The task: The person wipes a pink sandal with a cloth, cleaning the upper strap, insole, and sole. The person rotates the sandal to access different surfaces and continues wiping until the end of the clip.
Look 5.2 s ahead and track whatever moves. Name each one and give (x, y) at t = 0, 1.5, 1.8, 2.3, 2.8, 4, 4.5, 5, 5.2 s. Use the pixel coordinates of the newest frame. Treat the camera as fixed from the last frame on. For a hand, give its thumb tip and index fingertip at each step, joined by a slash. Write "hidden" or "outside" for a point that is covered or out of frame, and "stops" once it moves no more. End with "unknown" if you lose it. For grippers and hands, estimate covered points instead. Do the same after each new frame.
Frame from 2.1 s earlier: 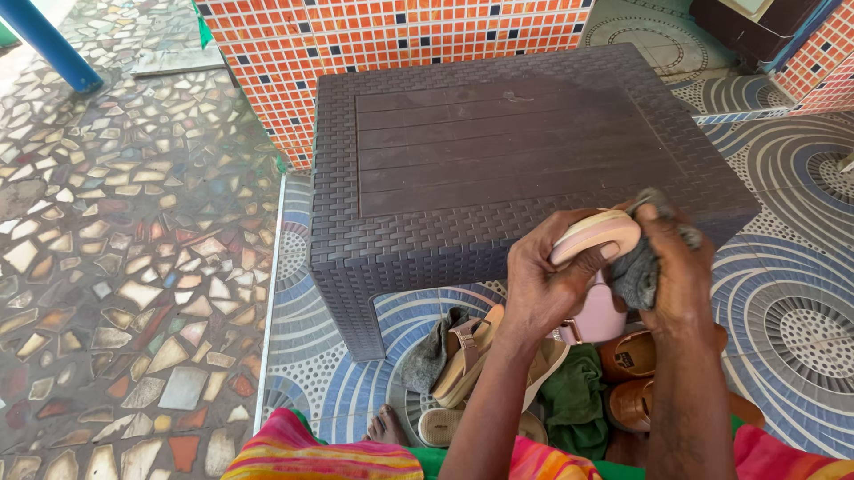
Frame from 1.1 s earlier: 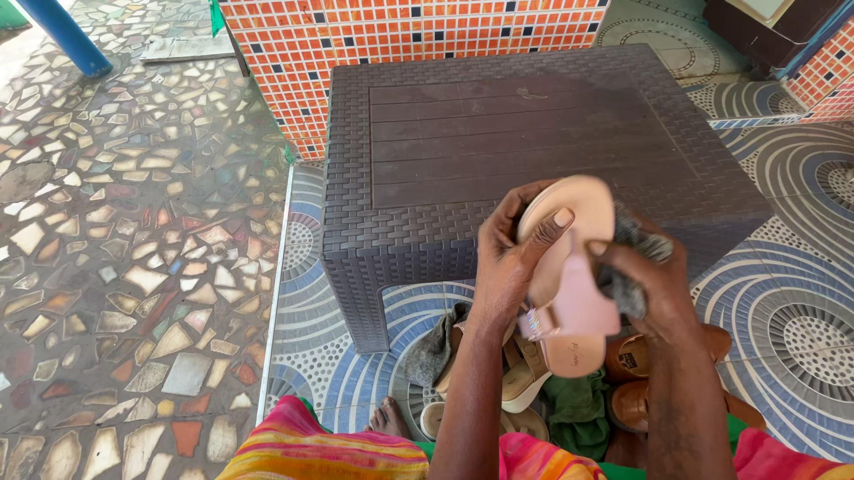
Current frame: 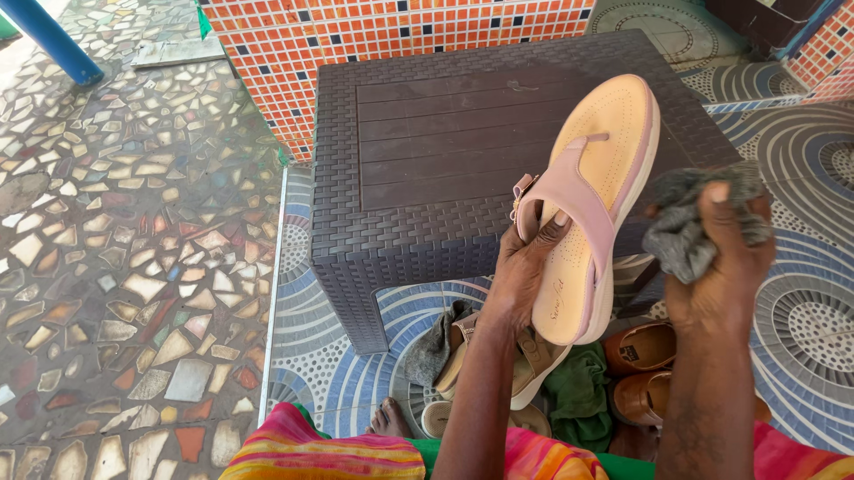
pink thong sandal: (590, 207) (489, 190) (510, 187) (508, 177) (504, 166) (578, 202) (479, 182) (519, 187) (485, 182)
grey wiping cloth: (697, 221) (593, 276) (608, 264) (563, 258) (521, 224) (591, 165) (529, 237) (566, 225) (538, 237)
left hand: (561, 224)/(551, 195) (480, 194)/(472, 183) (501, 197)/(487, 181) (500, 197)/(481, 188) (495, 211)/(480, 187) (573, 215)/(553, 181) (458, 204)/(462, 177) (503, 209)/(506, 179) (469, 205)/(472, 178)
right hand: (710, 189)/(723, 181) (577, 279)/(558, 245) (592, 262)/(590, 219) (563, 304)/(557, 213) (532, 280)/(520, 226) (589, 218)/(585, 191) (548, 276)/(536, 240) (559, 258)/(552, 211) (537, 276)/(530, 236)

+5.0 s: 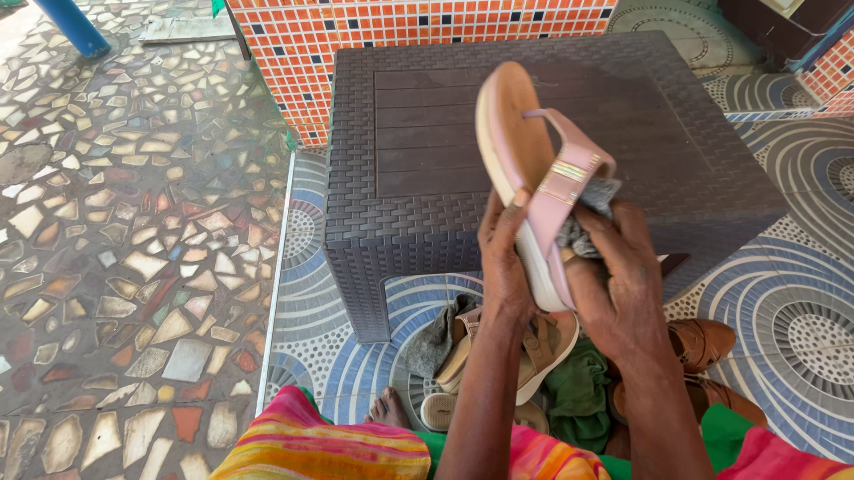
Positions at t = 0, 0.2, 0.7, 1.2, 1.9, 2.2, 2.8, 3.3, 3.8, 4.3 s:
pink thong sandal: (539, 180) (504, 174) (542, 190) (605, 223) (635, 252) (614, 242) (647, 259) (637, 267) (642, 263) (642, 261)
grey wiping cloth: (587, 220) (558, 230) (688, 219) (710, 206) (717, 206) (651, 234) (761, 202) (709, 201) (718, 202) (733, 210)
left hand: (524, 201)/(524, 172) (489, 196)/(490, 170) (529, 219)/(525, 184) (561, 234)/(587, 223) (618, 252)/(605, 226) (601, 236)/(599, 225) (625, 251)/(623, 239) (625, 247)/(613, 236) (625, 250)/(617, 243) (633, 253)/(620, 240)
right hand: (578, 253)/(574, 205) (555, 270)/(550, 230) (686, 245)/(686, 214) (696, 218)/(749, 172) (706, 220)/(707, 197) (656, 249)/(642, 220) (755, 217)/(779, 181) (674, 211)/(709, 190) (658, 233)/(718, 158) (714, 221)/(729, 165)

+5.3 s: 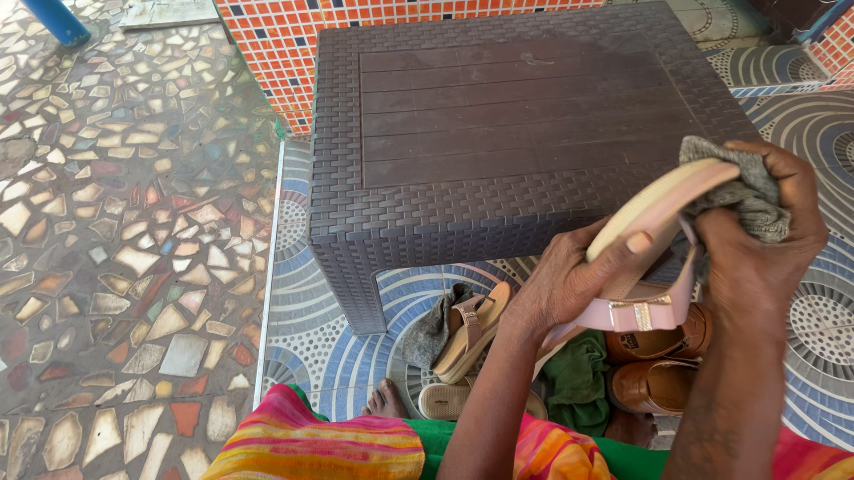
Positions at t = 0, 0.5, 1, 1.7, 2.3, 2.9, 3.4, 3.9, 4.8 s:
pink thong sandal: (646, 253) (650, 254) (638, 248) (662, 241) (652, 242) (633, 232) (644, 237) (569, 213) (552, 206)
grey wiping cloth: (742, 189) (737, 195) (720, 189) (770, 194) (757, 196) (718, 211) (754, 204) (659, 232) (675, 250)
left hand: (638, 244)/(626, 221) (636, 238)/(627, 237) (630, 232)/(621, 225) (669, 250)/(644, 212) (657, 247)/(630, 219) (590, 214)/(602, 219) (595, 217)/(618, 216) (500, 187)/(544, 173) (475, 190)/(525, 168)
right hand: (700, 202)/(729, 158) (693, 208)/(727, 161) (676, 220)/(726, 151) (748, 201)/(783, 167) (738, 210)/(753, 163) (698, 214)/(693, 171) (729, 195)/(749, 174) (631, 235)/(622, 199) (657, 249)/(653, 216)

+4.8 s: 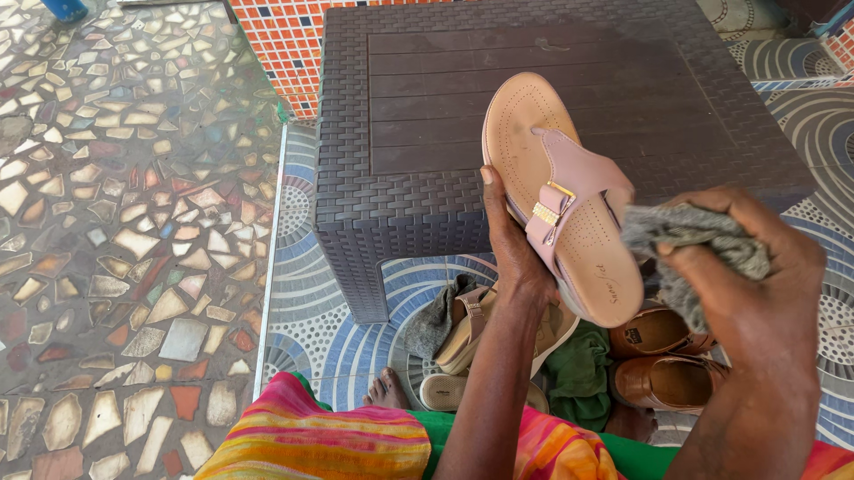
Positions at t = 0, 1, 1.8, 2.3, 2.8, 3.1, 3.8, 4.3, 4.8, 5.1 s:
pink thong sandal: (563, 200) (539, 184) (548, 187) (552, 184) (532, 185) (527, 181) (548, 181) (511, 183) (538, 181) (509, 179)
grey wiping cloth: (691, 247) (582, 237) (588, 236) (577, 219) (557, 224) (560, 216) (532, 167) (557, 242) (531, 176) (558, 243)
left hand: (486, 183)/(536, 161) (474, 183)/(536, 165) (483, 187)/(534, 169) (492, 180)/(538, 166) (471, 180)/(523, 164) (464, 179)/(521, 164) (491, 181)/(533, 162) (447, 183)/(493, 162) (482, 177)/(530, 161) (443, 180)/(484, 160)
right hand: (672, 245)/(670, 212) (548, 277)/(584, 190) (570, 235)/(580, 208) (576, 236)/(574, 178) (562, 232)/(555, 199) (550, 231)/(553, 216) (575, 232)/(556, 187) (586, 278)/(547, 235) (580, 244)/(554, 201) (598, 284)/(557, 252)

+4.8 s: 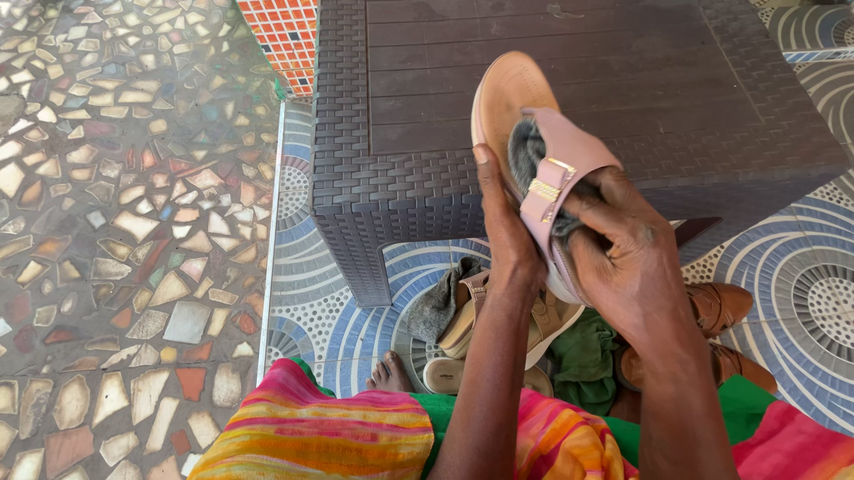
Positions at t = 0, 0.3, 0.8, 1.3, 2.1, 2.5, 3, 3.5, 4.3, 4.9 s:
pink thong sandal: (539, 163) (508, 160) (505, 167) (531, 175) (551, 176) (573, 171) (591, 173) (598, 174) (594, 173) (573, 174)
grey wiping cloth: (531, 157) (559, 228) (609, 247) (717, 186) (645, 203) (656, 196) (655, 172) hidden hidden (657, 231)
left hand: (480, 158)/(531, 142) (439, 163)/(483, 141) (427, 169)/(465, 143) (449, 167)/(495, 147) (461, 160)/(536, 139) (483, 168)/(551, 146) (513, 173)/(552, 154) (529, 176)/(579, 158) (510, 165)/(555, 151) (488, 163)/(539, 146)
right hand: (582, 229)/(555, 183) (600, 270)/(558, 237) (663, 273)/(615, 252) (755, 201)/(746, 182) (596, 262)/(631, 159) (589, 227)/(636, 151) (594, 232)/(630, 165) (595, 237)/(635, 156) (607, 255)/(628, 171) (589, 256)/(622, 174)

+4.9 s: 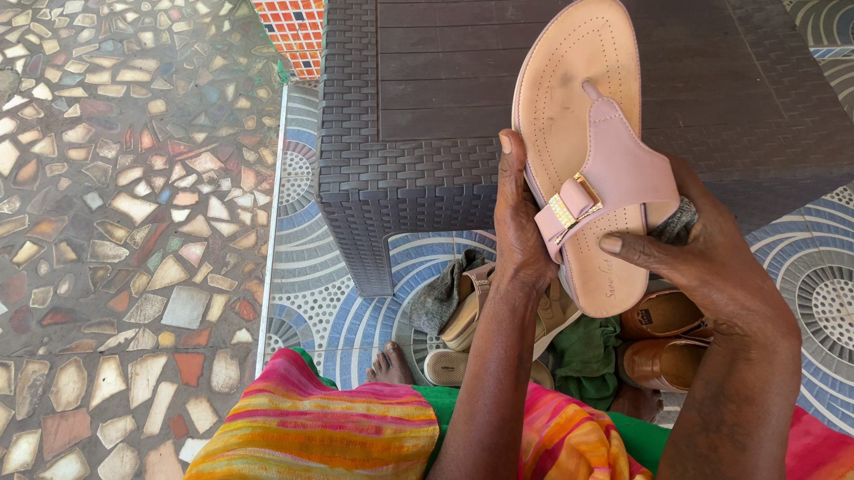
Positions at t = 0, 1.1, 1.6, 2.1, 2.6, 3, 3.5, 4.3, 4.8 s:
pink thong sandal: (592, 160) (604, 164) (602, 163) (600, 164) (592, 177) (589, 184) (603, 167) (600, 169) (600, 186)
grey wiping cloth: (678, 221) hidden (670, 226) (671, 218) (672, 209) (669, 202) (684, 212) (671, 207) (678, 221)
left hand: (506, 146)/(555, 131) (528, 146)/(559, 137) (522, 142)/(558, 129) (524, 146)/(557, 135) (510, 141)/(557, 139) (501, 146)/(560, 140) (523, 145)/(567, 135) (542, 159)/(575, 152) (525, 158)/(572, 151)
right hand: (606, 246)/(642, 162) (635, 227)/(634, 188) (631, 245)/(641, 185) (630, 215)/(632, 185) (622, 205)/(627, 179) (622, 199)/(635, 168) (625, 210)/(642, 169) (610, 227)/(627, 164) (613, 242)/(627, 179)

